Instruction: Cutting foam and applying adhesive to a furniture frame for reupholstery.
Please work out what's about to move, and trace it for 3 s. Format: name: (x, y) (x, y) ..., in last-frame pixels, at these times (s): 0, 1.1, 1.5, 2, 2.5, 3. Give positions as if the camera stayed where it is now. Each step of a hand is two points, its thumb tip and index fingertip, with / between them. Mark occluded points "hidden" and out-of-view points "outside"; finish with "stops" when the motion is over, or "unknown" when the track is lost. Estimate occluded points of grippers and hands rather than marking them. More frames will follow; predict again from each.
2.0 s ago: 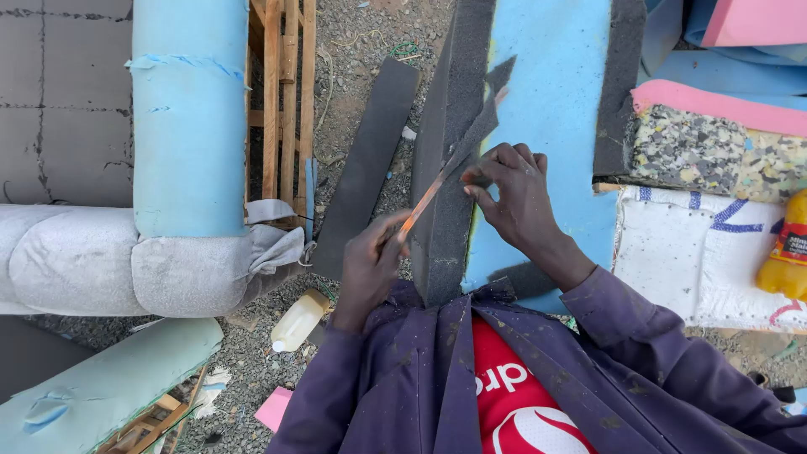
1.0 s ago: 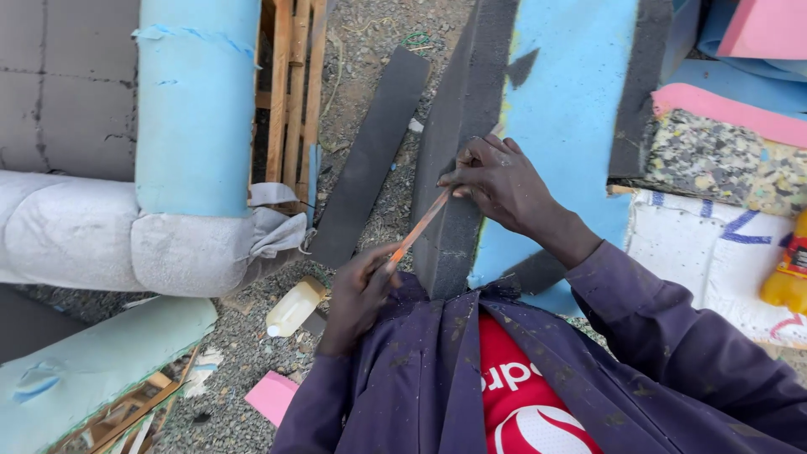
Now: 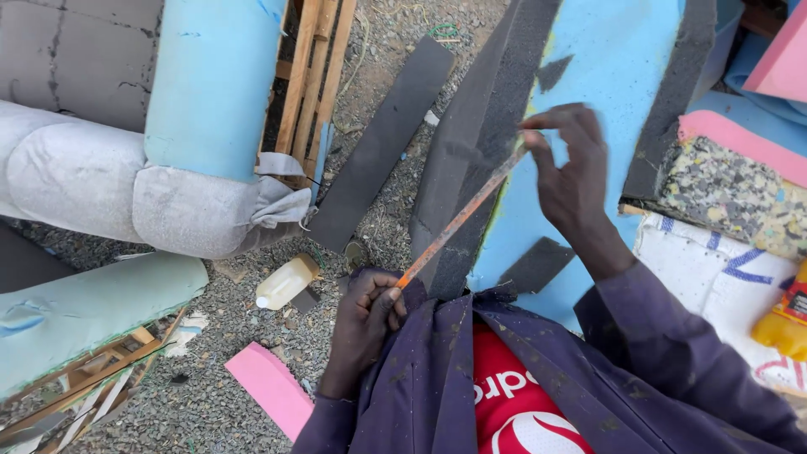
orange hacksaw blade: (463, 214) (460, 74) (470, 70) (462, 71) (514, 159) (579, 158)
left hand: (395, 288)/(402, 284) (455, 160)/(451, 150) (455, 167)/(447, 161) (437, 158)/(438, 154) (461, 227)/(462, 221) (517, 221)/(520, 210)
right hand: (526, 132)/(523, 127) (491, 243)/(507, 189) (485, 235)/(498, 185) (517, 221)/(524, 179) (557, 251)/(604, 219) (616, 257)/(618, 229)

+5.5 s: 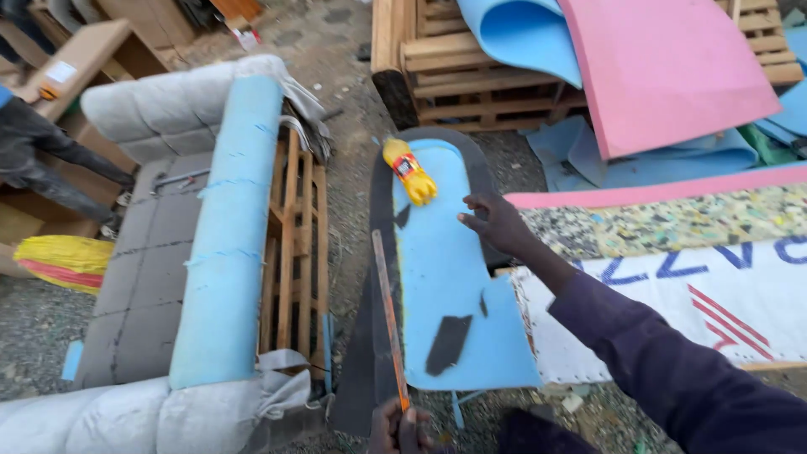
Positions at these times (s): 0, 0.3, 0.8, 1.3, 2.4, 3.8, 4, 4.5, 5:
orange hacksaw blade: (390, 322) (449, 315) (513, 288) (524, 280) (508, 260) (570, 267) (600, 264) (616, 265) (606, 281)
left hand: (408, 407)/(408, 399) (478, 388)/(481, 387) (565, 334)/(543, 326) (582, 300)/(544, 299) (555, 290)/(522, 281) (618, 269)/(572, 276) (652, 263)/(603, 271) (684, 263)/(633, 273) (678, 279)/(628, 292)
right hand: (459, 216)/(464, 199) (564, 227)/(568, 195) (572, 214)/(554, 197) (575, 216)/(554, 194) (574, 206)/(549, 199) (567, 209)/(545, 202) stops

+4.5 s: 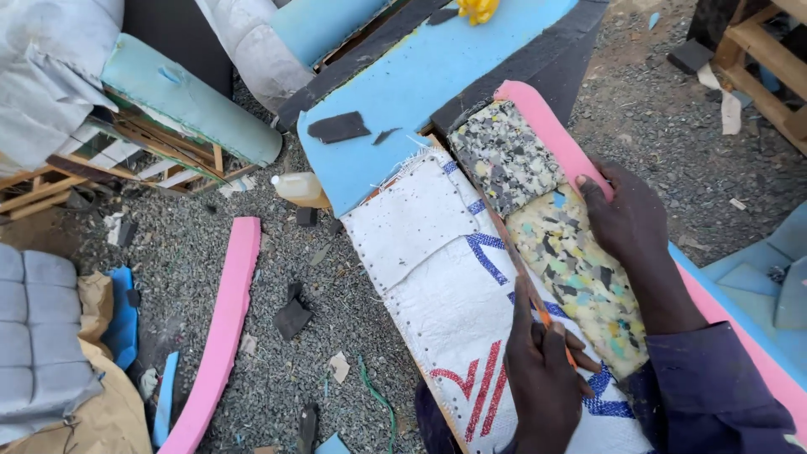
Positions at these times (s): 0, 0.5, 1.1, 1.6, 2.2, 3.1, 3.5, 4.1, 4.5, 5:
orange hacksaw blade: (511, 250) (475, 238) (418, 213) (426, 208) (452, 120) (501, 231) (514, 240) (438, 286) (408, 199) (427, 165)
black-and-white speckled foam slice: (507, 156) (507, 156) (507, 156) (507, 156) (489, 158) (493, 154) (494, 156) (482, 139) stops
left hand: (553, 323)/(517, 277) (519, 314)/(482, 272) (450, 294)/(452, 270) (450, 287)/(452, 264) (464, 188)/(453, 152) (542, 310)/(518, 254) (555, 313)/(533, 267) (472, 382)/(447, 334) (447, 283)/(439, 248) (462, 240)/(448, 214)
right hand: (584, 178)/(592, 160) (581, 177)/(584, 159) (569, 161)/(570, 143) (480, 121)/(504, 122) (481, 130)/(494, 129) (481, 121)/(501, 126) (484, 123)/(499, 126) (458, 191)/(492, 133) (491, 147)/(499, 136) (463, 143)/(482, 113)

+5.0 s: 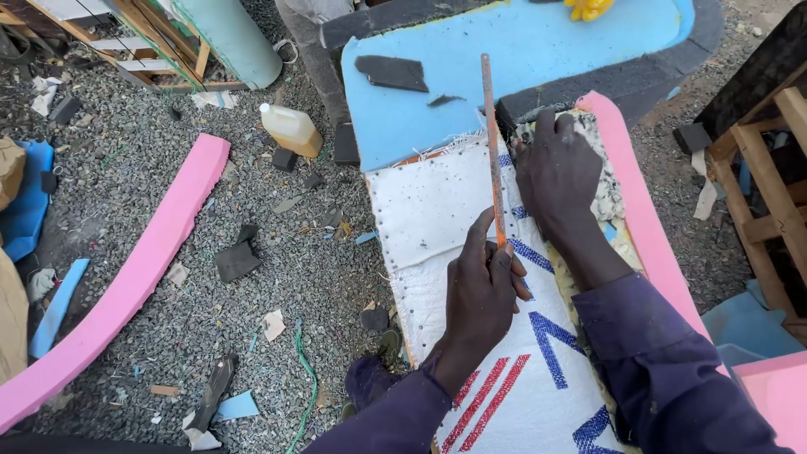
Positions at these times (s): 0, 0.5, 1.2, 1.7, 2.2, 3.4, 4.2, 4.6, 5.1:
orange hacksaw blade: (493, 151) (517, 135) (531, 153) (546, 244) hidden (555, 264) (565, 265) (479, 300) (501, 145)
black-and-white speckled foam slice: (593, 158) (584, 135) (542, 146) (540, 156) (536, 162) (558, 163) (559, 163) (546, 142) (530, 161)
left hand: (505, 245)/(492, 212) (519, 214)/(506, 179) (532, 245)/(530, 192) (556, 333)/(552, 278) unknown
right hand: (516, 142)/(548, 118) (532, 127)/(549, 131) (534, 123)/(555, 138) (545, 114)/(566, 131) (532, 144)/(552, 135) (550, 193)/(563, 195) (564, 182)/(575, 187) (532, 172)/(561, 157) (540, 124)/(555, 123)

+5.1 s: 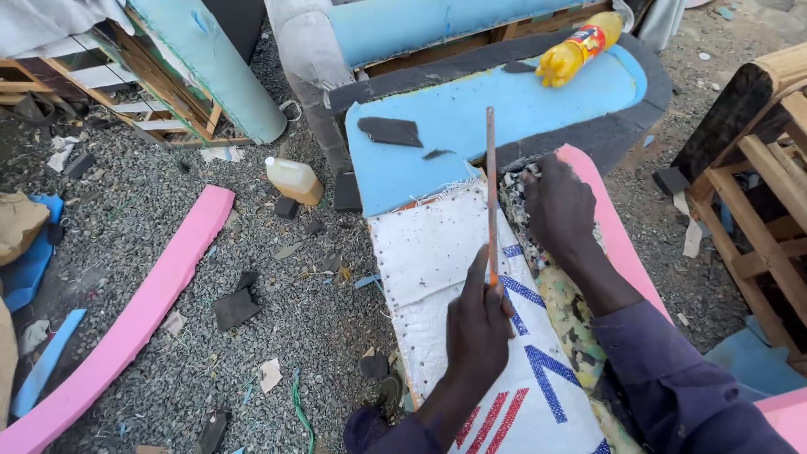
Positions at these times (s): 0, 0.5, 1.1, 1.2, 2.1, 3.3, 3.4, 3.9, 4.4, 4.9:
orange hacksaw blade: (492, 195) (522, 162) (535, 239) (529, 203) (541, 207) (559, 267) (549, 222) (547, 203) (553, 218) (559, 225)
black-and-white speckled foam slice: (520, 208) (525, 195) (536, 195) (534, 197) (552, 198) (575, 197) (575, 198) (580, 195) (586, 195) (596, 195)
left hand: (493, 289)/(487, 247) (513, 228)/(511, 194) (546, 321)/(538, 275) (542, 288)/(531, 244) (563, 292)/(548, 252) (580, 355)/(564, 307) (570, 312)/(554, 264) (566, 289)/(554, 244) (569, 307)/(554, 261) (579, 313)/(561, 261)
right hand: (526, 175)/(540, 174) (530, 172)/(544, 172) (550, 161)/(560, 175) (552, 160)/(560, 175) (568, 155)/(572, 163) (598, 149)/(616, 179) (599, 149)/(609, 176) (600, 150)/(580, 156) (612, 147)/(609, 155) (631, 148)/(614, 146)

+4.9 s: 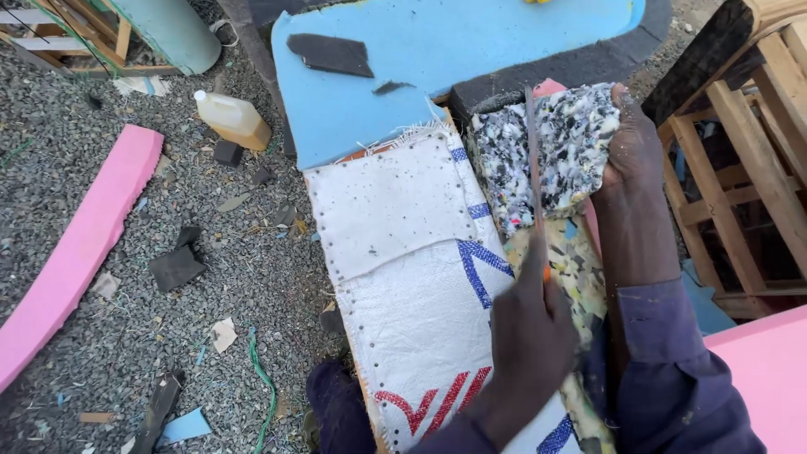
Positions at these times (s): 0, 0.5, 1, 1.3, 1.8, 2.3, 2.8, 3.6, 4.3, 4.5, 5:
orange hacksaw blade: (536, 183) (537, 167) (464, 225) (433, 224) (517, 111) (539, 106) (535, 132) (547, 135) (557, 187) (563, 204) (444, 223)
black-and-white speckled foam slice: (574, 145) (577, 149) (579, 148) (553, 168) (530, 176) (550, 187) (575, 180) (596, 160) (601, 154) (605, 160) hidden
left hand: (552, 285)/(536, 225) (558, 280)/(544, 224) (462, 335)/(460, 293) (444, 323)/(446, 317) (470, 204)/(484, 183) (493, 201)/(510, 160) (510, 245)/(518, 187) (554, 268)/(539, 196) (563, 301)/(550, 245) (574, 313)/(562, 254) (466, 340)/(451, 290)
right hand: (620, 89)/(598, 86) (620, 90)/(601, 92) (622, 82)/(628, 85) (579, 116)/(572, 95) (547, 129)/(560, 124) (564, 131)/(571, 130) (582, 117)/(593, 131) (597, 104)/(599, 116) (611, 95)/(608, 121) (620, 94)/(611, 100) (576, 198)/(607, 105)

